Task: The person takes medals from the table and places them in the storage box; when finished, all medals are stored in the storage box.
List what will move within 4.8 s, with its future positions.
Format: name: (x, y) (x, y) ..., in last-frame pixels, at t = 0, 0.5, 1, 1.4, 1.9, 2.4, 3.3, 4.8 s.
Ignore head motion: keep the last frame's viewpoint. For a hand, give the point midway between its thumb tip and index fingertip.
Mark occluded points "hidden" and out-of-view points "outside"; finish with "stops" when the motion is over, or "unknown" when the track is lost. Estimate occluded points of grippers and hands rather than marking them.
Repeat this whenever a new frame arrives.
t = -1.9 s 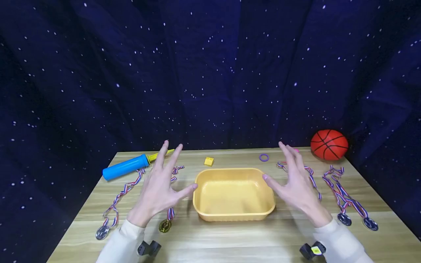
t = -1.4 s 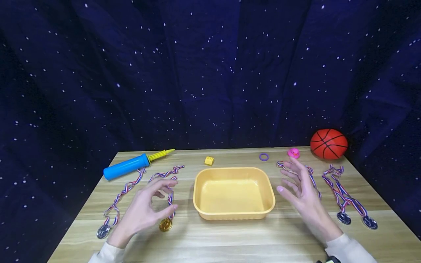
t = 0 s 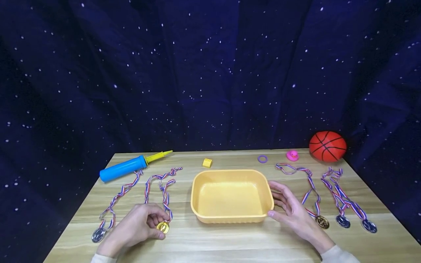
gold medal with striped ribbon: (163, 228) (164, 226) (166, 216) (165, 207) (168, 182) (175, 158) (221, 153) (251, 198)
left hand: (165, 226) (165, 225) (166, 213) (165, 205) (167, 180) (174, 157) (218, 152) (246, 195)

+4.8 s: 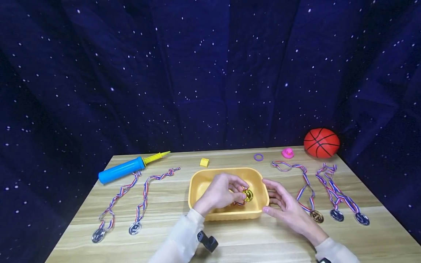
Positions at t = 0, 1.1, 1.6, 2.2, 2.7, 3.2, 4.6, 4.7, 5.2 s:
gold medal with striped ribbon: (247, 195) (247, 204) stops
silver medal with striped ribbon: (135, 229) (135, 229) (135, 229) (135, 229) (135, 229) (135, 229) (143, 226) (142, 225) (148, 220)
left hand: (242, 192) (241, 185) (223, 168) (178, 175) (153, 194) (145, 204) (143, 222) (144, 221) (149, 217)

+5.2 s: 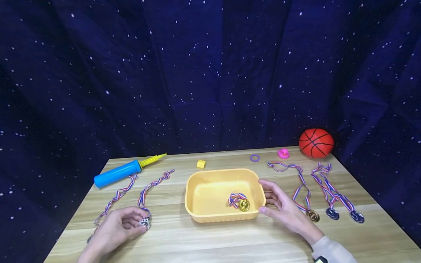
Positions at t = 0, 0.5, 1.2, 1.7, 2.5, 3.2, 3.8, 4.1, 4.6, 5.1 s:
silver medal with striped ribbon: (145, 224) (150, 211) (155, 190) (159, 165) (166, 129) (197, 121) (219, 151) (224, 167) (228, 189) (230, 203)
left hand: (146, 220) (149, 209) (153, 189) (158, 164) (165, 129) (195, 122) (216, 153) (219, 167) (223, 187) (225, 201)

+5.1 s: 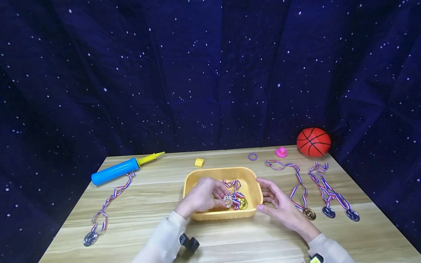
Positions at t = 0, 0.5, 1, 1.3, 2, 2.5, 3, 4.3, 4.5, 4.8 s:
silver medal with striped ribbon: (228, 201) (220, 208) stops
silver medal with striped ribbon: (91, 238) (91, 238) (91, 238) (91, 238) (91, 238) (91, 238) hidden (110, 222) (110, 219) (115, 213)
left hand: (223, 199) (220, 191) (211, 169) (192, 162) (135, 177) (111, 199) (107, 219) (110, 223) (112, 220) (117, 214)

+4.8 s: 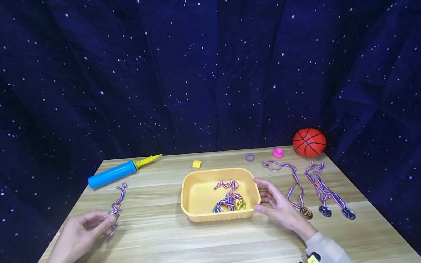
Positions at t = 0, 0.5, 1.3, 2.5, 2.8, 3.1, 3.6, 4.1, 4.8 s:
silver medal with striped ribbon: (112, 216) (125, 192) (141, 159) (190, 149) (197, 160) (207, 175) (213, 189) (216, 198) (216, 203)
left hand: (114, 217) (129, 193) (144, 159) (190, 151) (197, 162) (204, 175) (209, 187) (211, 196) (200, 172)

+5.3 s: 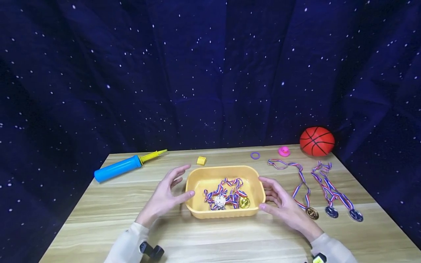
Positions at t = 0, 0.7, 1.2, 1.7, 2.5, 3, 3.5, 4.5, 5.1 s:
bronze medal with striped ribbon: (312, 213) (312, 213) (312, 213) (312, 213) (312, 213) (310, 213) (312, 211) (310, 193) (308, 163)
left hand: (188, 178) (189, 189) stops
right hand: (254, 190) (254, 190) (269, 181) (301, 183) (302, 205) (300, 210) (301, 208) (303, 188) (302, 160)

